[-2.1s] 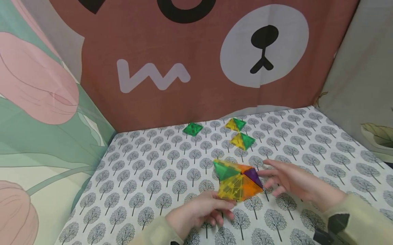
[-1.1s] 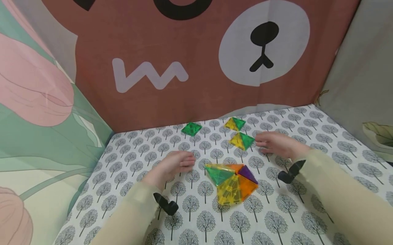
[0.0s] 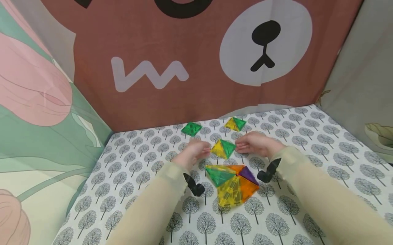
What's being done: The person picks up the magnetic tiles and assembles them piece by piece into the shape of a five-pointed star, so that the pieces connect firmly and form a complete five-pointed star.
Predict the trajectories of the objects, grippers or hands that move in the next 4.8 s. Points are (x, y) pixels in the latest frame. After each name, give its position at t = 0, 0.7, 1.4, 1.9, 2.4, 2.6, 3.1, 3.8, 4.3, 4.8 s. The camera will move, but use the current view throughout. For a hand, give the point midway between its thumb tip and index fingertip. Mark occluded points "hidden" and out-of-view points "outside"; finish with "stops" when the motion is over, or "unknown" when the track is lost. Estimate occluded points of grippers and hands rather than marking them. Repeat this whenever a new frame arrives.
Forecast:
yellow and green magnetic tile pair: (223, 149) (222, 151) (229, 154) (233, 156) (233, 159) (233, 159) (233, 160) stops
left hand: (210, 145) (214, 150) (221, 151) (226, 153) (227, 156) (227, 157) (228, 157) stops
right hand: (238, 143) (235, 147) (241, 150) (246, 153) (247, 156) (247, 158) (247, 158) (245, 161) (245, 163) (260, 174)

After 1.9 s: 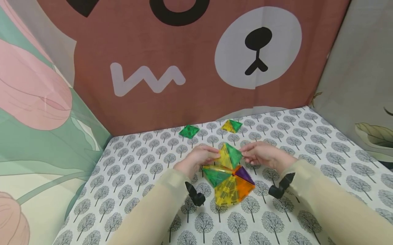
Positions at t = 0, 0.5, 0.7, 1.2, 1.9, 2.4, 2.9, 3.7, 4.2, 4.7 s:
multicolored magnetic tile star assembly: (230, 183) (230, 183) (230, 183) (230, 183) (230, 183) (230, 183) (231, 184) (225, 182) (223, 179) (220, 180)
yellow and green magnetic tile pair: (229, 157) (230, 159) (230, 159) (230, 160) (230, 162) (229, 162) (228, 162) (218, 164) (208, 170) (204, 175)
left hand: (222, 154) (224, 157) (224, 157) (225, 158) (225, 159) (225, 159) (224, 160) (212, 167) (202, 174) (197, 181)
right hand: (242, 153) (243, 157) (243, 158) (243, 158) (241, 162) (241, 163) (255, 174) (260, 170) (252, 151) (242, 147)

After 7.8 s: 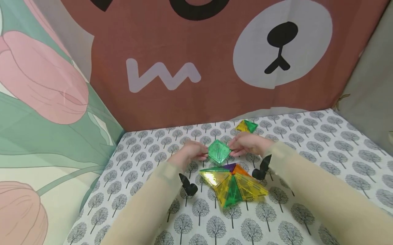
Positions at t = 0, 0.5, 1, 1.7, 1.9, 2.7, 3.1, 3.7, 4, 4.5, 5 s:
yellow and green magnetic tile pair: (214, 177) (214, 177) (214, 177) (214, 177) (214, 177) (213, 180) (212, 185) (215, 193) (221, 193) (221, 193) (218, 192)
green magnetic tile pair: (219, 152) (227, 157) (227, 159) (226, 160) (226, 160) (224, 163) (220, 166) (214, 173) stops
left hand: (210, 151) (217, 157) (219, 162) (219, 163) (219, 162) (218, 163) (213, 166) (207, 178) (209, 181) (207, 181) (193, 155)
right hand: (231, 148) (239, 152) (239, 156) (238, 159) (237, 159) (267, 174) (269, 189) (266, 172) (266, 163) (268, 164) (274, 137)

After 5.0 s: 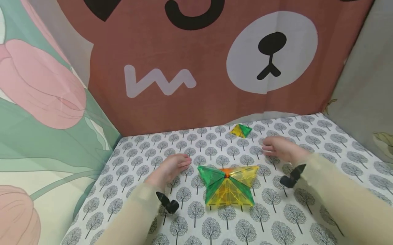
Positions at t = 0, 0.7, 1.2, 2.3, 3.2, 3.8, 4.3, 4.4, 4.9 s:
yellow and green magnetic tile pair: (241, 131) (236, 133) (225, 146) (221, 152) (225, 155) (226, 158) (227, 160) stops
left hand: (189, 158) (194, 151) (204, 145) (212, 151) (215, 154) (218, 157) (219, 160) stops
right hand: (266, 140) (244, 131) (233, 144) (234, 148) (239, 154) (240, 160) (240, 163) stops

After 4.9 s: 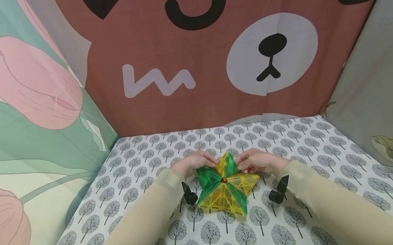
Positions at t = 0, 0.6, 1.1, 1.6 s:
left hand: (219, 164) (219, 166) (219, 166) (196, 168)
right hand: (238, 168) (238, 171) (238, 168) (269, 175)

